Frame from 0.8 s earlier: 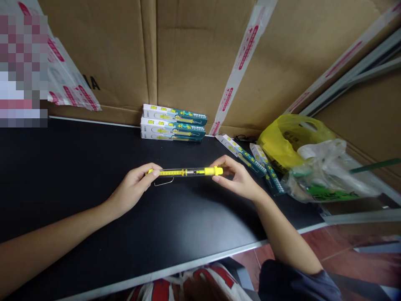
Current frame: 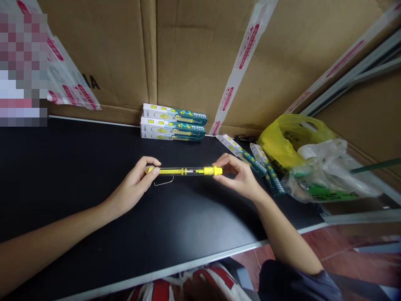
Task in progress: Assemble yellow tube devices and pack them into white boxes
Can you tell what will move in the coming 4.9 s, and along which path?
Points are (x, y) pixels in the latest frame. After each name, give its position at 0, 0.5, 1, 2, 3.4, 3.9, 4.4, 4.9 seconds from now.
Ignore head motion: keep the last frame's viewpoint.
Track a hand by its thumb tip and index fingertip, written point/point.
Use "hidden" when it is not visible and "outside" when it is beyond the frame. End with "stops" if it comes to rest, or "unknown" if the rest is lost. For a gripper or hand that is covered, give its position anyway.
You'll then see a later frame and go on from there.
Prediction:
yellow and clear tube spring scale: (184, 171) (183, 171) (183, 172) (182, 172) (180, 170) (180, 169) (183, 163) (187, 164)
left hand: (156, 169)/(159, 166) (163, 174)/(163, 169) (163, 174)/(161, 173) (164, 175)/(162, 171) (161, 175)/(159, 167) (154, 167)/(157, 159) (147, 158)/(160, 157) (151, 162)/(162, 156)

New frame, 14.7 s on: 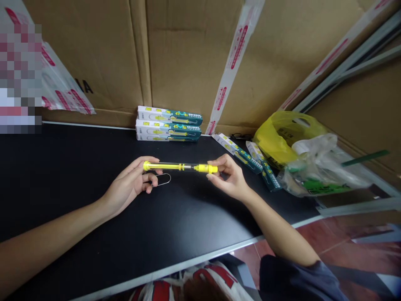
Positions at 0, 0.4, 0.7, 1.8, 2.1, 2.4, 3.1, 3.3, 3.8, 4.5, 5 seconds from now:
yellow and clear tube spring scale: (180, 167) (180, 167) (180, 166) (173, 213) (167, 210) (167, 210) (140, 177) (138, 174) (143, 188) (149, 210) (147, 213)
U-shaped metal wire handle: (163, 179) (163, 179) (163, 179) (163, 179) (163, 179) (163, 179) (163, 179) (163, 179) (169, 181) (180, 185) (181, 186)
left hand: (148, 162)/(157, 161) (149, 163)/(158, 161) (149, 162)/(159, 161) (179, 205)/(183, 206) (175, 207)/(175, 202) (174, 205)/(174, 201) (148, 169)/(147, 168) (144, 164)/(143, 164) (153, 169)/(155, 172) (168, 187)/(170, 184) (170, 189)/(169, 190)
right hand: (207, 176)/(210, 166) (208, 176)/(210, 166) (207, 174)/(208, 165) (196, 178)/(189, 172) (189, 178)/(183, 173) (188, 177)/(182, 174) (172, 172)/(169, 169) (162, 186)/(163, 182) (166, 184)/(167, 184) (181, 178)/(180, 181) (182, 179)/(178, 179)

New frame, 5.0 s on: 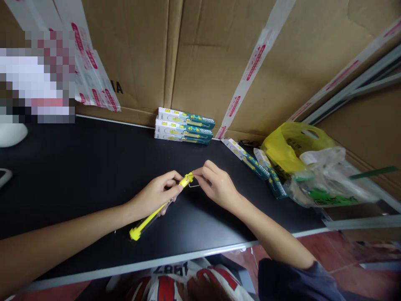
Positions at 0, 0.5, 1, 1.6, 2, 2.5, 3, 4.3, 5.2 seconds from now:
yellow and clear tube spring scale: (164, 205) (162, 206) (159, 211) (161, 210) (159, 211) (160, 210) (169, 198) (184, 180) (211, 164)
U-shaped metal wire handle: (194, 184) (193, 186) (193, 178) (193, 167) (192, 166) (194, 166) (199, 180) (195, 175) (219, 158)
left hand: (185, 184)/(183, 186) (186, 186)/(183, 188) (190, 181)/(182, 189) (185, 174)/(179, 187) (182, 173)/(177, 196) (183, 174)/(178, 198) (186, 181)/(186, 179) (185, 181)/(184, 172) (189, 195)/(187, 187)
right hand: (196, 176)/(192, 176) (196, 179)/(192, 178) (190, 183)/(187, 181) (185, 180)/(191, 184) (186, 183)/(192, 183) (188, 185)/(194, 185) (200, 182)/(203, 181) (202, 167)/(196, 156) (227, 146)/(221, 139)

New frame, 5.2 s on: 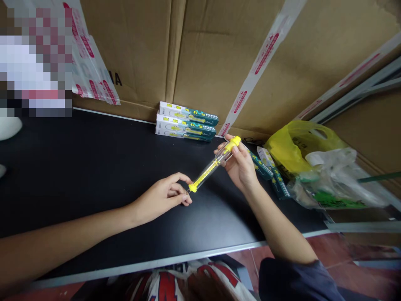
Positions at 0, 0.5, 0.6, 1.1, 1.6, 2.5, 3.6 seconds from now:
yellow and clear tube spring scale: (214, 164) (219, 158) (221, 156) (217, 162) (217, 162) (200, 171) (173, 180)
U-shaped metal wire handle: (224, 158) (228, 153) (230, 151) (227, 155) (226, 155) (211, 164) (179, 179)
left hand: (190, 196)/(189, 187) (186, 194)/(181, 198) (186, 197)/(180, 200) (181, 200)/(178, 203) (181, 201)/(178, 205) (176, 181)/(169, 183) (180, 182)/(189, 170)
right hand: (233, 145)/(226, 137) (239, 141)/(233, 135) (240, 140)/(235, 135) (237, 142)/(231, 136) (237, 141)/(231, 136) (218, 155)/(215, 147) (239, 150)/(241, 148)

